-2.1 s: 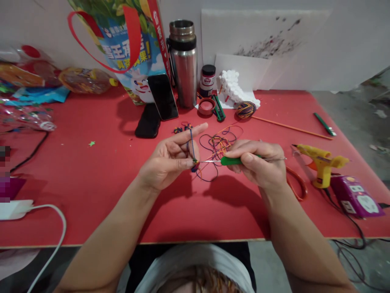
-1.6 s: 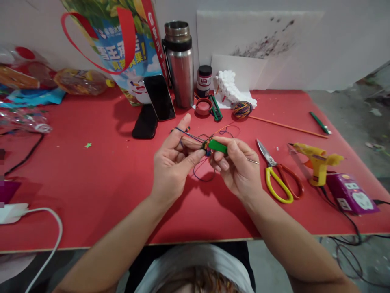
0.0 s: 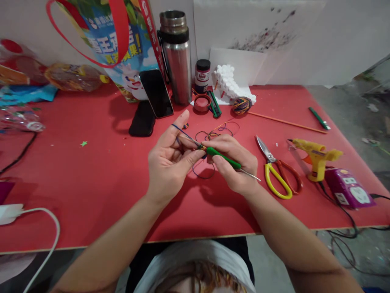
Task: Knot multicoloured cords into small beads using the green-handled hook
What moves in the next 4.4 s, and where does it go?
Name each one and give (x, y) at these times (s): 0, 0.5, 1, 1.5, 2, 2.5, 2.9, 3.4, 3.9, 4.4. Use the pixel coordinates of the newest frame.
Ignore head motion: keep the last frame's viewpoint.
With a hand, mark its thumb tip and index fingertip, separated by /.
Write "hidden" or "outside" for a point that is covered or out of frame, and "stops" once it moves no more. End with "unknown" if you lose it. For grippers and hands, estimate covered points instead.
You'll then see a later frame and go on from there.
green-handled crochet hook: (223, 157) (224, 157) (229, 156) (227, 157) (221, 148) (234, 157) (236, 153) (235, 152) (230, 155) (213, 170)
multicoloured cord bead with trailing cord: (203, 151) (203, 150) (205, 149) (205, 149) (204, 151) (203, 170) (200, 163) (199, 159) (196, 153) (194, 149)
left hand: (206, 151)/(189, 113) (206, 150)/(188, 112) (206, 149)/(189, 113) (208, 150)/(194, 119) (205, 153)/(200, 121) (204, 169)/(215, 131) (195, 164)/(210, 132) (196, 162)/(207, 131) (197, 155)/(196, 128) (196, 150)/(195, 132)
right hand: (212, 160)/(203, 144) (213, 156)/(207, 143) (215, 154)/(207, 146) (213, 155)/(203, 147) (223, 142)/(214, 140) (229, 150)/(223, 154) (224, 148)/(221, 151) (224, 147)/(220, 149) (217, 148)/(212, 156) (199, 164)/(191, 156)

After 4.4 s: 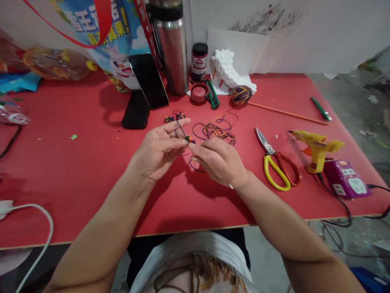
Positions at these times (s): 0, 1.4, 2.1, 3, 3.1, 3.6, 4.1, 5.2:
green-handled crochet hook: (210, 162) (230, 142) (221, 136) (214, 143) (217, 143) (219, 134) (217, 137) (220, 141)
multicoloured cord bead with trailing cord: (190, 141) (192, 142) (200, 139) (195, 141) (198, 143) (200, 133) (199, 136) (191, 137)
left hand: (192, 142)/(191, 122) (191, 143)/(195, 112) (204, 142)/(195, 115) (193, 141)/(192, 116) (197, 141)/(194, 116) (199, 137)/(193, 117) (202, 139)/(193, 114) (196, 137)/(187, 111)
right hand: (195, 157)/(186, 148) (217, 136)/(215, 138) (226, 125)/(216, 129) (215, 137)/(205, 136) (218, 136)/(208, 135) (222, 126)/(213, 124) (219, 129)/(209, 129) (218, 134)/(210, 130)

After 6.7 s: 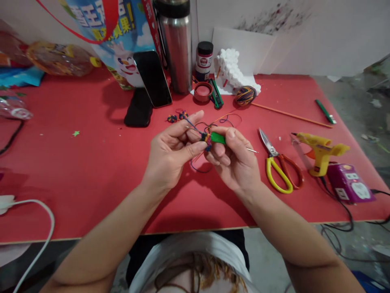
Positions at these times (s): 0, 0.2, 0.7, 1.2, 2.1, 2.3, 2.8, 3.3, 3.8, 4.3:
green-handled crochet hook: (222, 140) (221, 137) (220, 137) (220, 139) (221, 140) (219, 149) (220, 139) (222, 141) (232, 145) (237, 142)
multicoloured cord bead with trailing cord: (207, 142) (207, 138) (204, 137) (201, 138) (201, 136) (202, 136) (202, 136) (205, 147) (204, 157) (201, 152)
left hand: (212, 143)/(202, 114) (212, 141)/(201, 116) (207, 138)/(199, 116) (207, 139)/(197, 115) (205, 138)/(194, 112) (206, 139)/(195, 116) (205, 141)/(199, 117) (205, 149)/(206, 121) (201, 158)/(217, 127) (195, 150)/(210, 129)
right hand: (227, 128)/(216, 130) (226, 126)/(216, 127) (223, 127)/(214, 128) (221, 130)/(211, 129) (220, 132)/(207, 128) (212, 142)/(203, 130) (222, 130)/(209, 128) (220, 130)/(211, 134) (226, 134)/(220, 143) (225, 136)/(220, 142)

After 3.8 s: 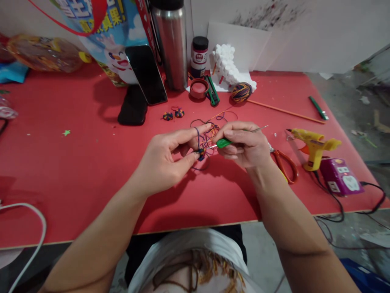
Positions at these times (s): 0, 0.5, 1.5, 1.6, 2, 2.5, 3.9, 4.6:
green-handled crochet hook: (229, 142) (234, 138) (206, 158) (200, 155) (206, 159) (223, 144) (217, 134) (219, 132)
multicoloured cord bead with trailing cord: (201, 154) (198, 149) (188, 135) (187, 132) (188, 134) (189, 135) (200, 136) (201, 132)
left hand: (198, 155)/(214, 124) (191, 147)/(206, 126) (192, 137)/(191, 120) (191, 134)/(189, 115) (189, 134)/(193, 111) (189, 136)/(198, 122) (199, 137)/(194, 113) (199, 135)/(193, 112)
right hand: (223, 130)/(216, 139) (222, 132)/(217, 139) (195, 151)/(184, 141) (194, 150)/(185, 139) (196, 151)/(191, 138) (210, 138)/(201, 140) (218, 126)/(207, 128) (223, 122)/(209, 123)

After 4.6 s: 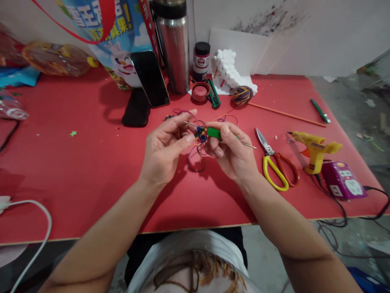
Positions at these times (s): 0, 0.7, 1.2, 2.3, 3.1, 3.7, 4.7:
green-handled crochet hook: (218, 134) (215, 136) (216, 147) (228, 145) (236, 142) (236, 141) (221, 137)
multicoloured cord bead with trailing cord: (201, 134) (199, 134) (199, 135) (190, 137) (192, 147) (193, 146) (201, 137)
left hand: (199, 137)/(193, 114) (204, 136)/(190, 106) (206, 135)/(188, 105) (195, 137)/(186, 106) (198, 145)/(195, 111) (198, 144)/(194, 112) (203, 138)/(189, 105)
right hand: (222, 125)/(210, 125) (216, 127)/(205, 128) (209, 141)/(201, 131) (226, 133)/(215, 132) (233, 127)/(221, 136) (232, 126)/(221, 135) (224, 125)/(212, 129)

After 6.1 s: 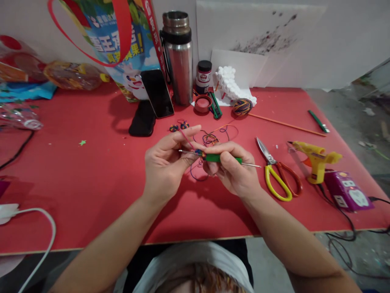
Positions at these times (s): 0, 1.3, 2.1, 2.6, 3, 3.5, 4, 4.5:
green-handled crochet hook: (221, 159) (222, 150) (220, 149) (221, 152) (223, 152) (222, 154) (215, 155) (215, 157)
multicoloured cord bead with trailing cord: (200, 155) (202, 146) (197, 144) (199, 144) (201, 143) (200, 143) (197, 144) (196, 147)
left hand: (202, 150)/(197, 127) (208, 154)/(194, 121) (203, 145)/(190, 121) (204, 146)/(191, 121) (205, 146)/(193, 118) (203, 145)/(193, 119) (202, 146)/(191, 124) (204, 152)/(197, 122)
right hand: (222, 152)/(209, 150) (222, 140)/(212, 139) (212, 145)/(202, 140) (214, 148)/(203, 144) (217, 146)/(203, 144) (216, 151)/(204, 145) (207, 154)/(201, 141) (208, 155)/(200, 147)

